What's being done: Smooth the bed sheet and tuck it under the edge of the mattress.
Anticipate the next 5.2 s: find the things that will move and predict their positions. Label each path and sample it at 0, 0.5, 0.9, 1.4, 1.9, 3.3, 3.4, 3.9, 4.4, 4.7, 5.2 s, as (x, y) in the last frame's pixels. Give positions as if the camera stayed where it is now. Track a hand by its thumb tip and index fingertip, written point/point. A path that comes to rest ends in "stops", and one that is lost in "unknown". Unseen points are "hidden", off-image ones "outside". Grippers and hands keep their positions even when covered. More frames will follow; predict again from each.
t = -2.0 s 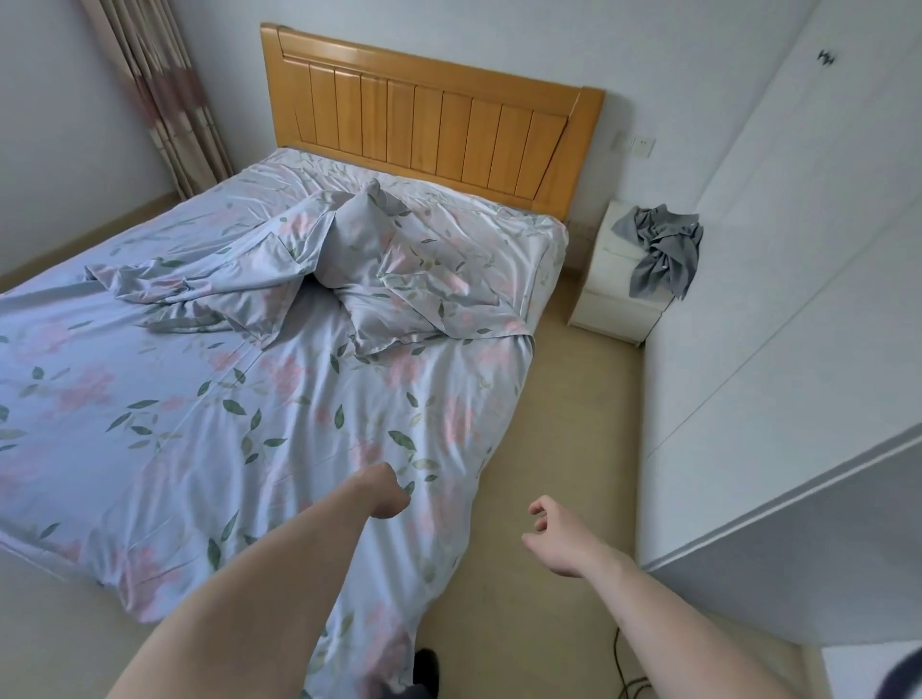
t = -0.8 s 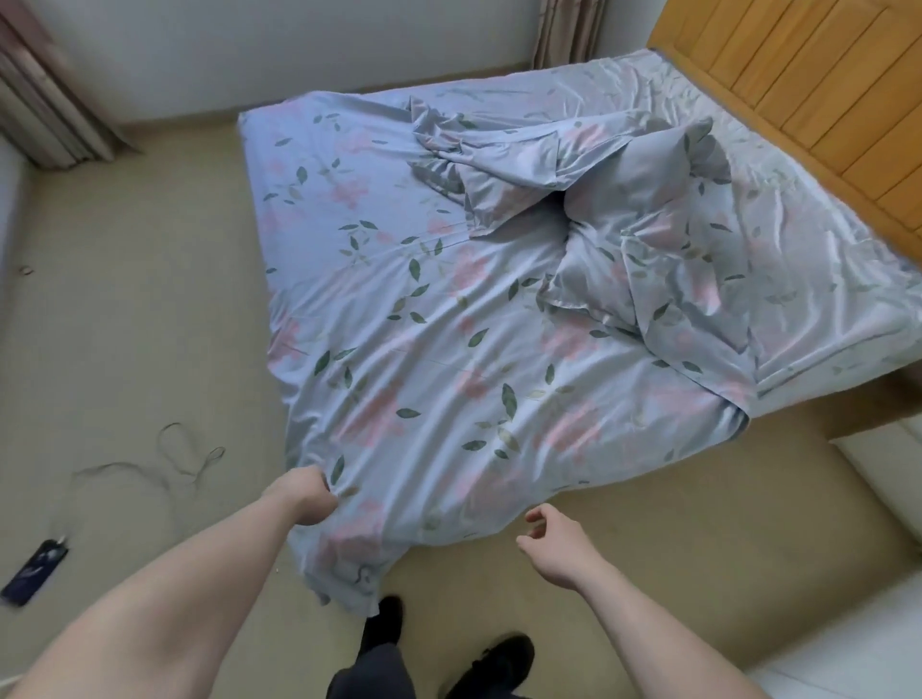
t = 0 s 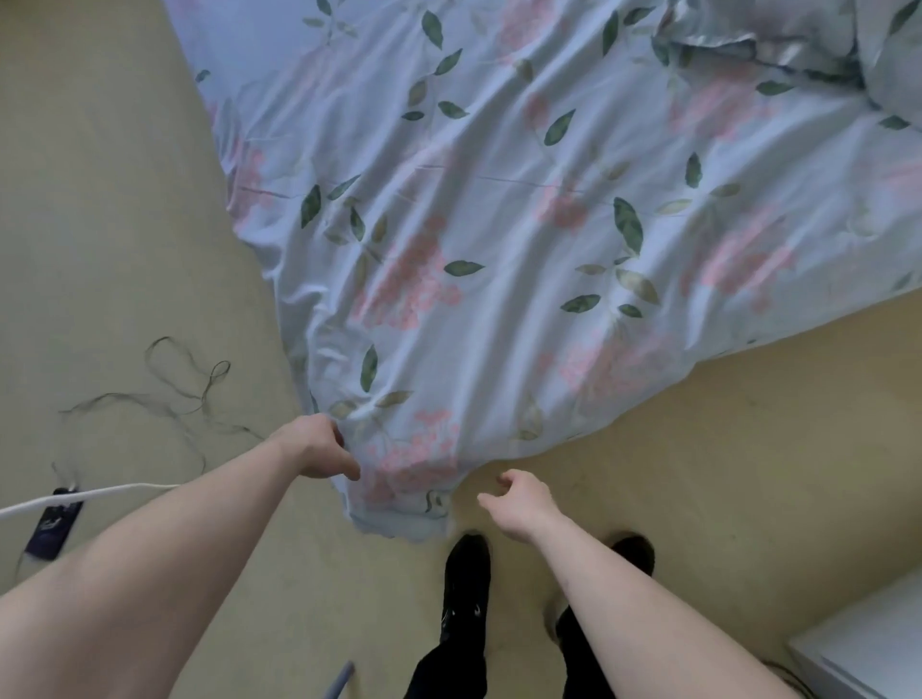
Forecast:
pale blue floral bed sheet: (504, 231) (501, 239) (496, 240) (515, 224) (533, 210) (612, 173) (617, 172) (648, 162) (645, 160) (659, 142) (738, 117)
left hand: (362, 476)/(347, 462) (386, 488)/(361, 475) (369, 485)/(353, 481) (421, 480)/(411, 478) (527, 402)/(504, 390) (661, 297)/(641, 234) (655, 298)/(637, 235) (650, 295)/(639, 232) (657, 290)/(642, 227) (671, 279)/(644, 223) (810, 170)/(783, 177)
right hand: (481, 495)/(503, 479) (464, 484)/(461, 493) (452, 472)/(453, 482) (517, 511)/(510, 521) (570, 401)/(569, 417) (758, 313)/(745, 332) (763, 316)/(758, 342) (771, 333)/(782, 349) (859, 233)/(875, 256) (864, 229)/(873, 239) outside

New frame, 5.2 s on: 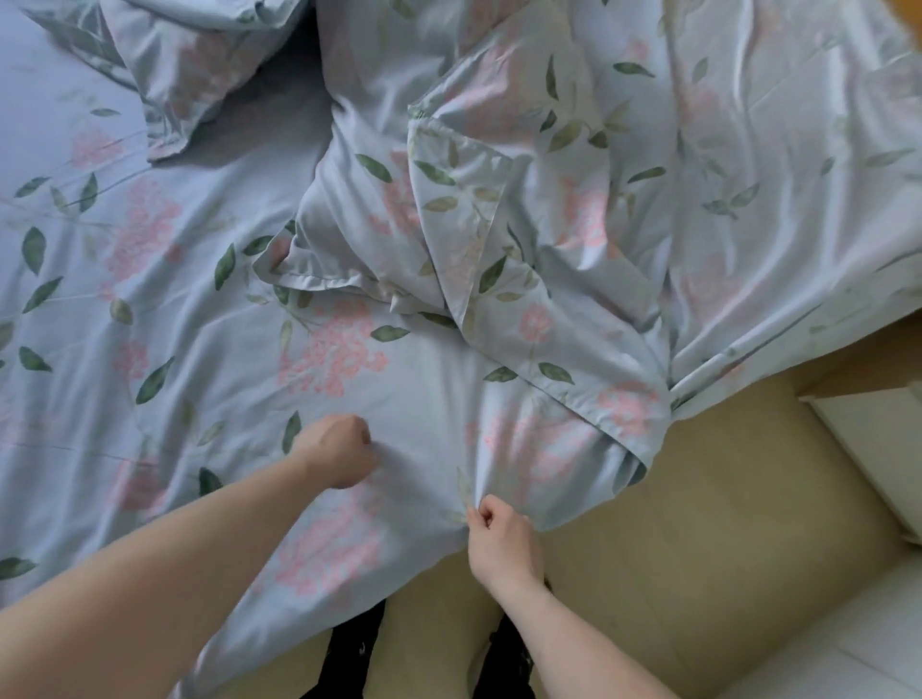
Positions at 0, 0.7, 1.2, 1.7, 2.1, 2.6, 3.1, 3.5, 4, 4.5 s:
pale blue floral bed sheet: (288, 404) (358, 383) (380, 365) (399, 325) (508, 285) (689, 182) (723, 83) (752, 104) (850, 23) (814, 66)
left hand: (371, 456)/(364, 450) (485, 442)/(471, 411) (500, 403)/(475, 392) (558, 273)/(537, 287) (752, 172)/(734, 202) (838, 192)/(861, 197) (678, 202)/(679, 202) (807, 113)/(780, 149) outside outside
right hand: (479, 510)/(487, 535) (638, 446)/(646, 442) (758, 494)/(756, 509) (680, 394)/(699, 371) (775, 269)/(763, 273) (866, 169)/(847, 174) (892, 151)/(886, 169) outside outside outside

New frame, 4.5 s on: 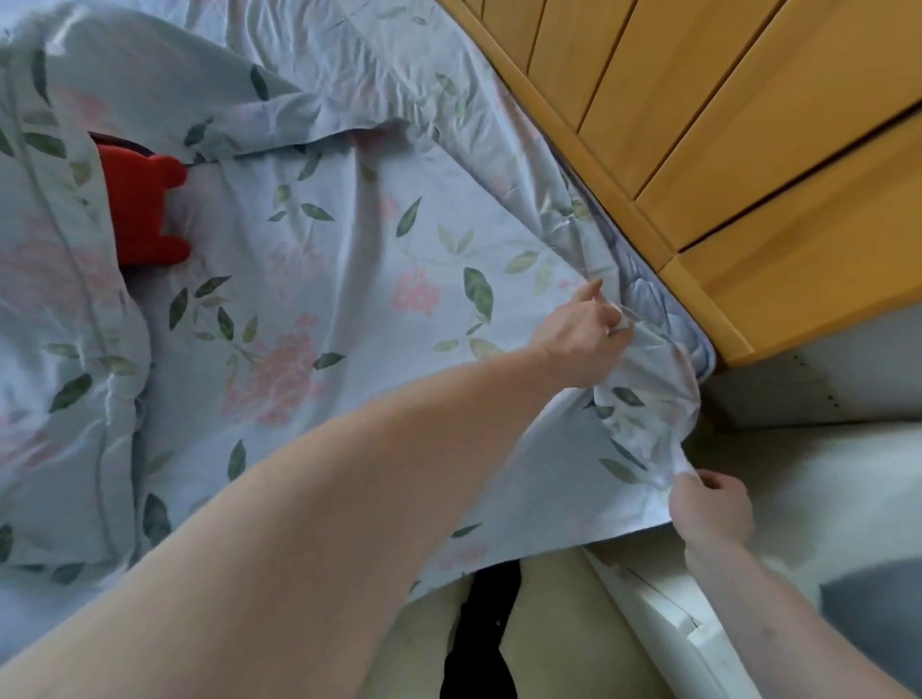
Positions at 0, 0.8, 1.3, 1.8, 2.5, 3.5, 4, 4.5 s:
pale blue floral bed sheet: (346, 310) (385, 302) (382, 289) (383, 343) (387, 344) (382, 343) (376, 355) (362, 376)
left hand: (622, 329)/(613, 355) (581, 335)/(598, 324) (611, 312)/(622, 306) (461, 414)/(455, 368) (488, 391)/(485, 347) (469, 417)/(463, 374) (451, 437)/(462, 391) (409, 466)/(418, 420)
right hand: (683, 482)/(693, 475) (640, 385)/(665, 428) (699, 375)/(708, 405) (639, 430)/(662, 421) (663, 408)/(667, 408) (584, 469)/(574, 488) (621, 506)/(608, 511) (454, 528)/(451, 547)

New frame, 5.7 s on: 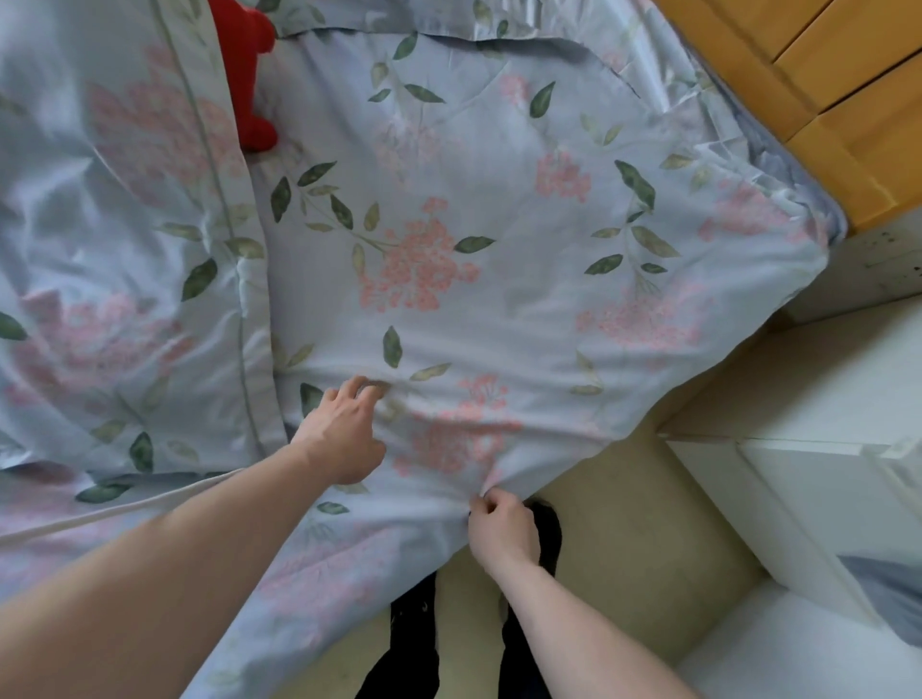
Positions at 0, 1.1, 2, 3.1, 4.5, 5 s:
pale blue floral bed sheet: (418, 346) (508, 245) (505, 223) (402, 317) (390, 386) (407, 373)
left hand: (378, 439)/(379, 387) (568, 322)/(541, 300) (552, 290)/(547, 287) (391, 443)/(390, 429) (307, 524)/(324, 523) (367, 529)/(372, 518)
right hand: (479, 497)/(482, 525) (753, 278)/(801, 257) (799, 240)/(848, 214) (485, 507)/(504, 466) (414, 621)/(399, 643) (431, 605)/(417, 611)

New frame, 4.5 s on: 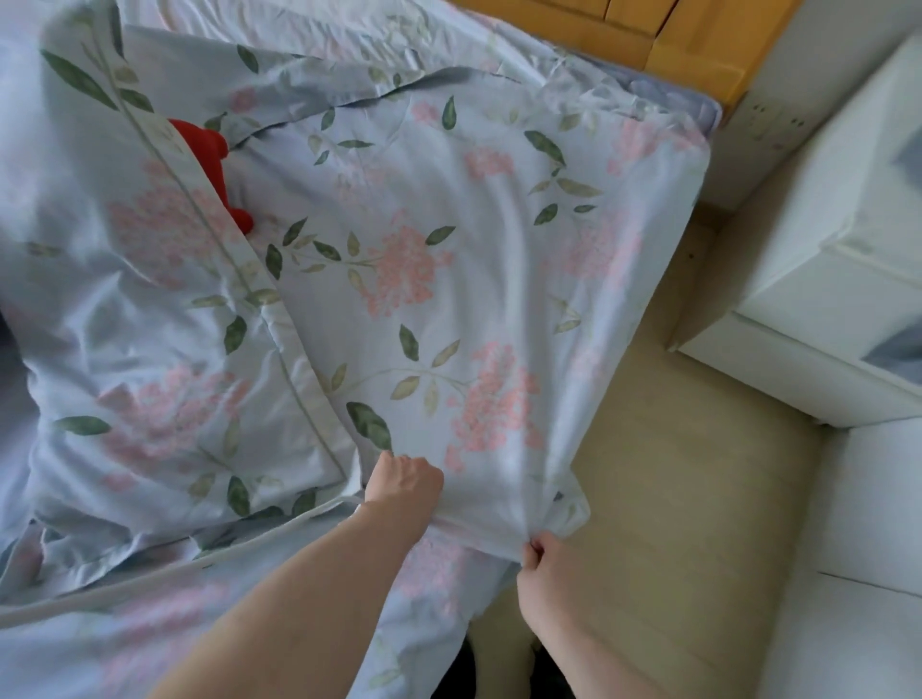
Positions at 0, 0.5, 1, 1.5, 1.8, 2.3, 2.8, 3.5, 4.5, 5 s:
pale blue floral bed sheet: (425, 353) (434, 335) (443, 272) (443, 272) (499, 146) (476, 179) (463, 170) (517, 236) (438, 228) (431, 299)
left hand: (404, 488)/(417, 487) (456, 475)/(457, 460) (501, 348)/(499, 349) (574, 182)/(554, 176) (559, 189)/(520, 172) (547, 184)/(543, 191) (545, 186)/(534, 189) (552, 114)/(543, 81) (519, 260)/(493, 229) (506, 344)/(483, 341)
right hand: (532, 544)/(527, 563) (540, 527)/(530, 534) (652, 406)/(655, 412) (708, 171)/(720, 164) (693, 157)/(710, 141) (727, 118)/(731, 126) (696, 125)/(707, 109) (648, 71)/(643, 71) (628, 283)/(633, 296) (564, 388)/(570, 400)

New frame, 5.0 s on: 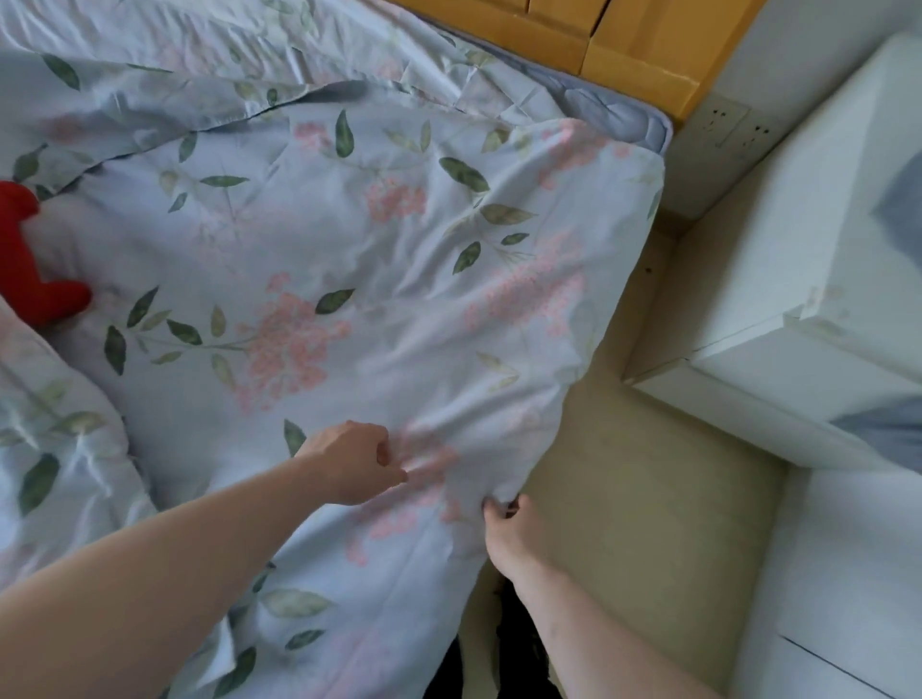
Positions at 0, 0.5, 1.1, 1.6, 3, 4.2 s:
pale blue floral bed sheet: (339, 368) (338, 388) (334, 429) (326, 464) (260, 624) hidden
left hand: (407, 463)/(379, 458) (398, 498)/(393, 458) (272, 628)/(272, 626) outside/(192, 660) outside unknown
right hand: (487, 494)/(495, 508) (541, 533)/(533, 557) (415, 631)/(424, 656) (370, 691)/outside outside unknown

